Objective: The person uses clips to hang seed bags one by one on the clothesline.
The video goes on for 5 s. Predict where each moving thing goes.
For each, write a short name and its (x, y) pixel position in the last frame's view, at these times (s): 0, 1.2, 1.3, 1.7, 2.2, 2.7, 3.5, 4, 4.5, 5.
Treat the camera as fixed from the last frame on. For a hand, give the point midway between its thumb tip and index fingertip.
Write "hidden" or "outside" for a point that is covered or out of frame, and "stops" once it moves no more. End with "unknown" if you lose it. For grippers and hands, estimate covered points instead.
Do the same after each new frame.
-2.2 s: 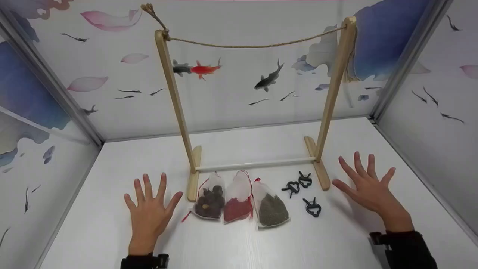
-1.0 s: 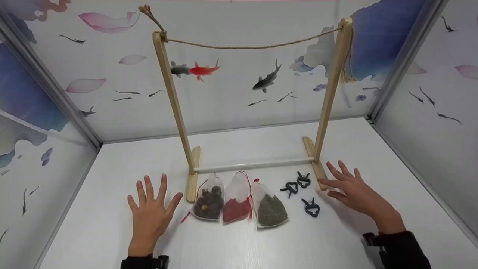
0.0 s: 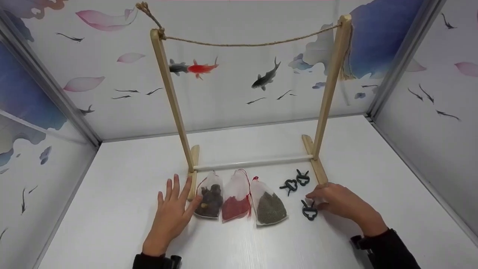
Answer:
dark green plastic clip: (309, 211) (267, 173) (267, 174) (263, 179) (259, 180) (257, 177) (262, 181) (264, 180) (267, 177) (278, 169)
left hand: (198, 187) (263, 173) (266, 176) (267, 182) (265, 182) (260, 180) (266, 183) (267, 183) (266, 180) (258, 182)
right hand: (315, 205) (282, 175) (282, 176) (278, 180) (274, 184) (271, 176) (274, 184) (274, 180) (277, 177) (289, 170)

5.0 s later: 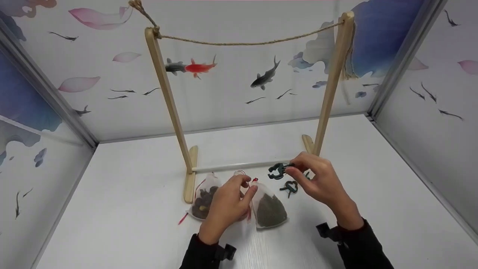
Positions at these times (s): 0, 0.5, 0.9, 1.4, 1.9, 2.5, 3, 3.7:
mesh bag of green seeds: (270, 207) (270, 207) (271, 207) (271, 205) (272, 204) (270, 200) (268, 200) (267, 194)
left hand: (257, 184) (258, 204) (261, 209) (261, 208) (263, 201) (266, 193) (265, 193) (270, 189)

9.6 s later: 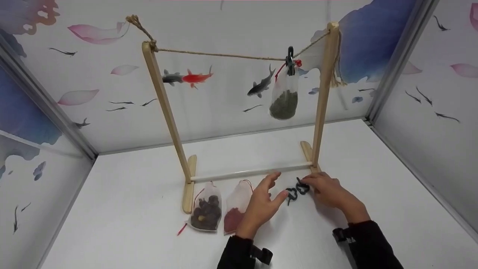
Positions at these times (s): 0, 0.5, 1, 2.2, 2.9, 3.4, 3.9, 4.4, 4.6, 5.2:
dark green plastic clip: (302, 187) (303, 194) (300, 194) (280, 184) (279, 184) (278, 182) (278, 176) (279, 178) (279, 178) (283, 176)
left hand: (287, 182) (293, 198) (289, 195) (284, 185) (284, 185) (283, 183) (283, 179) (285, 181) stops
right hand: (310, 186) (314, 195) (312, 192) (294, 185) (293, 186) (291, 181) (290, 175) stops

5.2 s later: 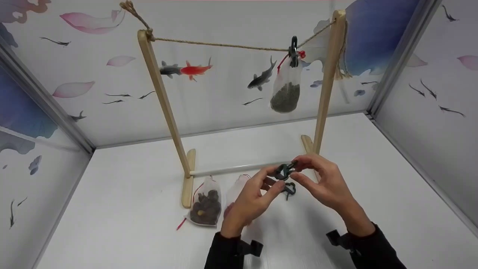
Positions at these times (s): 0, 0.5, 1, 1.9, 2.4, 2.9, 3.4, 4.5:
mesh bag of red seeds: (232, 197) (232, 197) (232, 197) (245, 206) (245, 206) (247, 206) (247, 201) (246, 184)
left hand: (288, 177) (276, 171) (249, 173) (243, 193) (244, 193) (245, 194) (247, 192) (249, 178)

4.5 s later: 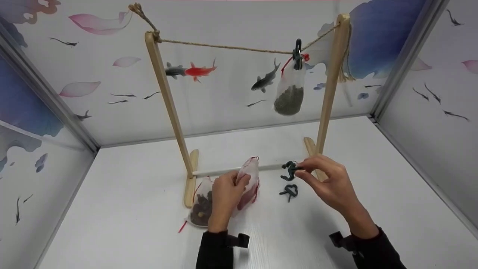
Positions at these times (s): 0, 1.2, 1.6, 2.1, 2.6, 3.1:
mesh bag of red seeds: (249, 185) (249, 155) (246, 121) (249, 90) (255, 89) (259, 84)
dark green plastic clip: (290, 170) (295, 137) (289, 78) (276, 46) (272, 54) (265, 59)
left hand: (251, 180) (248, 151) (245, 115) (246, 88) (250, 86) (256, 81)
right hand: (299, 172) (306, 141) (301, 82) (289, 39) (281, 45) (274, 49)

